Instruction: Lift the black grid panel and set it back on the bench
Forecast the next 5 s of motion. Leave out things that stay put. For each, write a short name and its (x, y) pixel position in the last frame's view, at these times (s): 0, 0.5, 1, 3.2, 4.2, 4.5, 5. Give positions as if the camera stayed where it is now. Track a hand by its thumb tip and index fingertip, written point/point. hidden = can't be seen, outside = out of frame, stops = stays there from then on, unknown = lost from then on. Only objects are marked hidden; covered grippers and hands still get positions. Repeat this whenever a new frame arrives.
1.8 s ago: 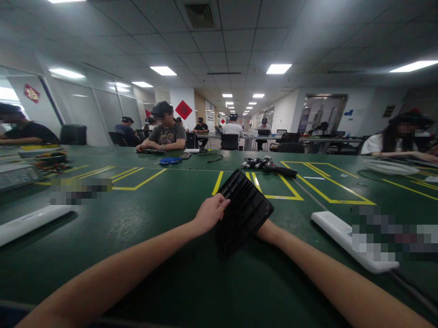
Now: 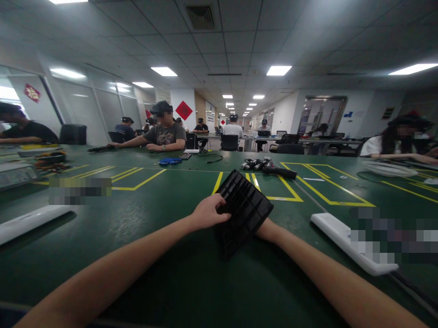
black grid panel: (242, 211) (168, 188) (167, 189) (178, 188) (237, 211) stops
left hand: (228, 213)/(224, 206) (175, 188)/(163, 193) (204, 197)/(203, 200) (182, 188)/(173, 194) (226, 207)/(222, 203) (214, 203)/(215, 202) (225, 206)/(223, 208)
right hand: (238, 215)/(229, 204) (276, 200)/(275, 197) (253, 207)/(252, 198) (270, 201)/(269, 194) (234, 214)/(225, 201) (235, 217)/(226, 204) (236, 217)/(225, 206)

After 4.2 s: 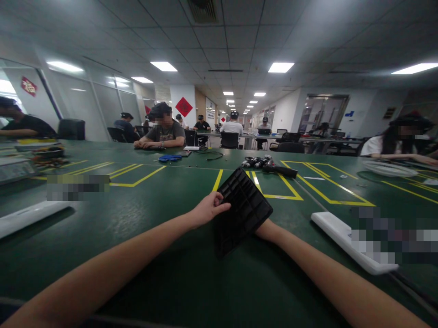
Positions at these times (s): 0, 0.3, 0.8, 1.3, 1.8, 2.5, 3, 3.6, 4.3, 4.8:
black grid panel: (240, 210) (240, 210) (241, 210) (239, 210) (238, 212) (237, 211) (156, 188) stops
left hand: (228, 205)/(223, 202) (216, 201)/(217, 200) (227, 205)/(225, 206) (227, 206)/(220, 213) (223, 209)/(221, 208) (225, 212)/(222, 203) (165, 187)/(154, 192) (208, 202)/(214, 201) (219, 206)/(217, 203) (193, 182)/(193, 182)
right hand: (236, 213)/(228, 199) (238, 216)/(228, 202) (238, 216)/(227, 205) (238, 217)/(227, 206) (236, 217)/(227, 201) (236, 215)/(226, 201) (272, 200)/(273, 193) (232, 225)/(231, 210) (271, 202)/(271, 194) (273, 201)/(272, 194)

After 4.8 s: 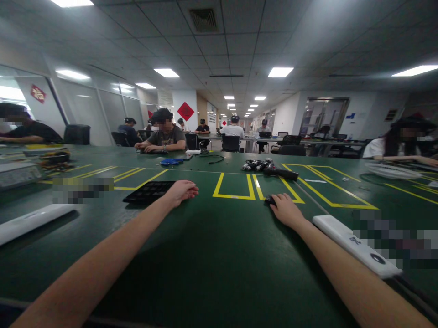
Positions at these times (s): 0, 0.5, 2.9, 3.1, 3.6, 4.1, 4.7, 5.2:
black grid panel: (159, 192) (162, 191) (246, 212) (246, 213) (246, 212) (245, 213) (234, 197) (168, 191)
small black plastic part: (272, 200) (271, 199) hidden hidden hidden hidden (248, 206) (281, 201)
left hand: (194, 185)/(194, 185) (169, 192)/(159, 194) (233, 208)/(229, 213) (233, 208)/(230, 213) (231, 210)/(231, 211) (229, 205)/(226, 205) (220, 199)/(214, 197) (170, 187)/(164, 188)

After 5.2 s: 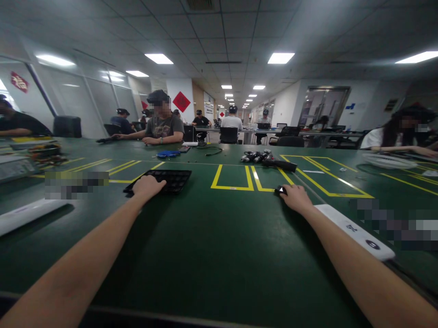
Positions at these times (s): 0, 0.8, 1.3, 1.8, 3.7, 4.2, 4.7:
black grid panel: (162, 182) (161, 183) (161, 183) (165, 183) (243, 204) stops
left hand: (164, 179)/(157, 180) (223, 208)/(226, 200) (211, 197)/(208, 198) (168, 170)/(166, 171) (225, 201)/(226, 202) (223, 206)/(229, 205) (228, 200)/(225, 204)
right hand: (282, 193)/(282, 188) (241, 207)/(239, 196) (283, 194)/(287, 191) (284, 193)/(288, 191) unknown

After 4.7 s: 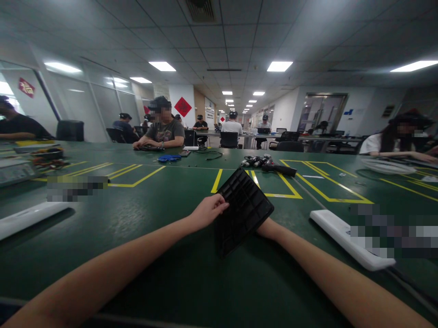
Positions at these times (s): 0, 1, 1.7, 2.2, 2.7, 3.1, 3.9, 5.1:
black grid panel: (242, 210) (242, 209) (158, 184) (156, 189) (156, 189) (156, 189) (158, 188) (240, 207)
left hand: (227, 205)/(225, 209) (231, 216)/(228, 204) (166, 183)/(156, 188) (203, 191)/(204, 194) (232, 217)/(232, 207) (223, 206)/(223, 200) (160, 178)/(154, 182) (233, 214)/(229, 203)

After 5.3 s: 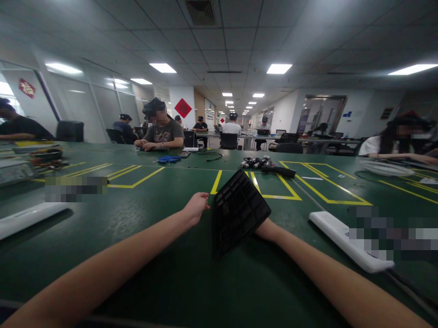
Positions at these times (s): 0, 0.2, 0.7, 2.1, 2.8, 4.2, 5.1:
black grid panel: (238, 211) (240, 211) (240, 211) (238, 211) (240, 213) (162, 189) (164, 188)
small black plastic part: hidden hidden hidden hidden hidden (283, 201) (273, 197)
left hand: (209, 200)/(212, 196) (210, 196)/(212, 197) (225, 208)/(225, 206) (225, 208)/(225, 207) (226, 216)/(223, 207) (210, 197)/(209, 194) (166, 180)/(159, 185)
right hand: (238, 216)/(229, 204) (237, 214)/(230, 201) (236, 216)/(228, 205) (237, 216)/(228, 202) (235, 217)/(227, 202) (250, 203)/(250, 193) (273, 201)/(275, 196)

